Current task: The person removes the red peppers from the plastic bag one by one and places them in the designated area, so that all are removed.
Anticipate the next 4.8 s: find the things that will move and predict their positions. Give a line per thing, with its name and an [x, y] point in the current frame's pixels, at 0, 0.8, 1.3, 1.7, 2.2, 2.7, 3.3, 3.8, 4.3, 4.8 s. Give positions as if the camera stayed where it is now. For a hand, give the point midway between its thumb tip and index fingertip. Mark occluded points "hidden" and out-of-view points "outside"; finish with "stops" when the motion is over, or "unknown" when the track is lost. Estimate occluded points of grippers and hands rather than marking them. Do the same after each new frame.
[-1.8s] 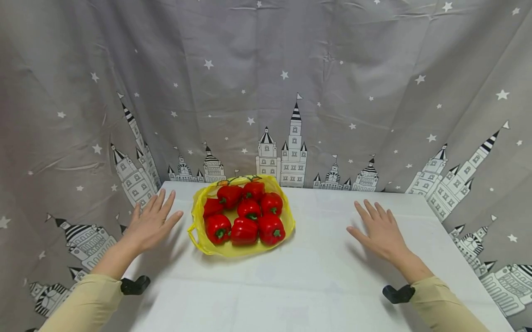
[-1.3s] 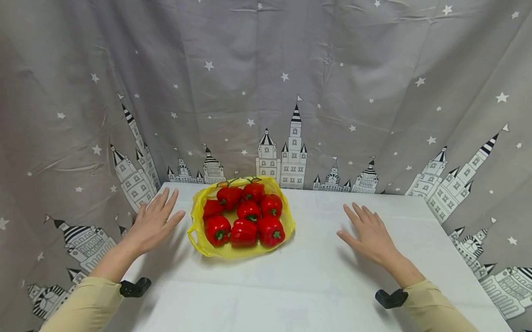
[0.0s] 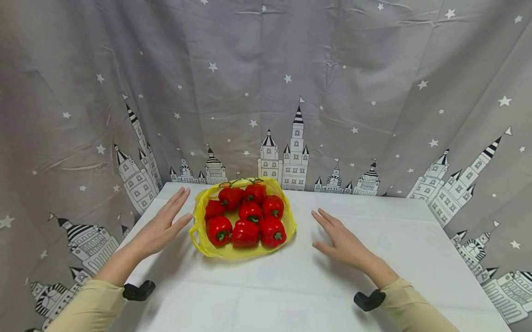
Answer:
left hand: [181, 202] [188, 205] [191, 206] [196, 207] [200, 207] [200, 207] stops
right hand: [302, 227] [291, 224] [283, 226] [279, 225] [274, 221] [267, 224] [263, 227] [262, 228] [261, 230] [259, 231]

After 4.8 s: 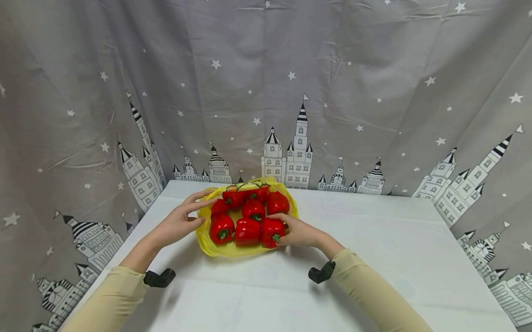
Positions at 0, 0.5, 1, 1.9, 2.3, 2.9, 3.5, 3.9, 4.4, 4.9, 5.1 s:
red bell pepper: [273, 232] [274, 233] [282, 231] [327, 214] [332, 210] [327, 208] stops
right hand: [262, 230] [263, 230] [272, 228] [317, 210] [322, 208] [317, 204] [317, 203] [318, 203] [325, 203] [337, 195] [335, 191]

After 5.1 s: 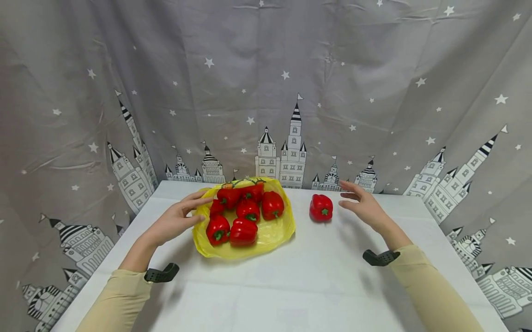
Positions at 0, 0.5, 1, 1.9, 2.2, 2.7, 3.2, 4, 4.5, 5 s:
right hand: [329, 191] [306, 198] [275, 217] [235, 229] [234, 230] [242, 232] [231, 234] [238, 232] stops

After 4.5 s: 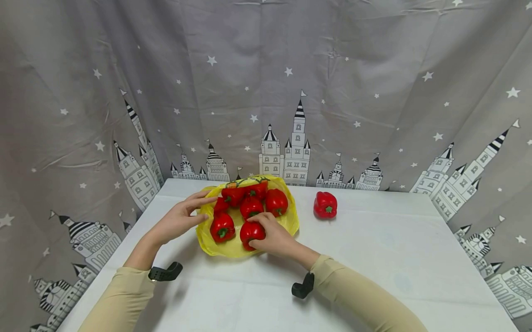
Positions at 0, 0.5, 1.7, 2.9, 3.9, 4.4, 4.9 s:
red bell pepper: [253, 235] [253, 236] [255, 230] [333, 200] [355, 205] stops
right hand: [239, 231] [240, 230] [245, 224] [322, 196] [344, 198] stops

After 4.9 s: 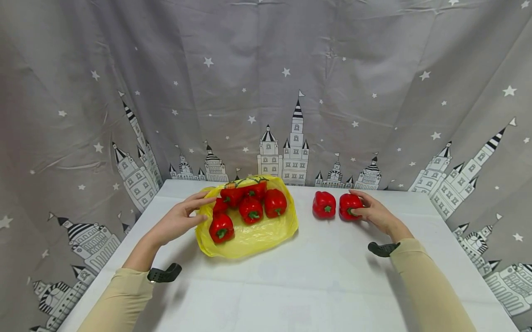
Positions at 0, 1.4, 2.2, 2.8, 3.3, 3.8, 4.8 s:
right hand: [340, 200] [352, 188] [295, 207] [255, 219] [232, 223] [219, 223] [214, 225]

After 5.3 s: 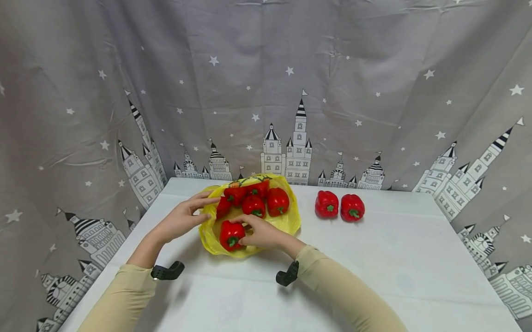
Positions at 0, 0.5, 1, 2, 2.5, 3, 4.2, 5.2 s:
red bell pepper: [233, 235] [234, 235] [236, 234] [269, 224] [305, 215] [351, 202] [379, 204] [381, 209]
right hand: [225, 231] [222, 231] [225, 229] [261, 220] [297, 212] [342, 198] [372, 199] [373, 205]

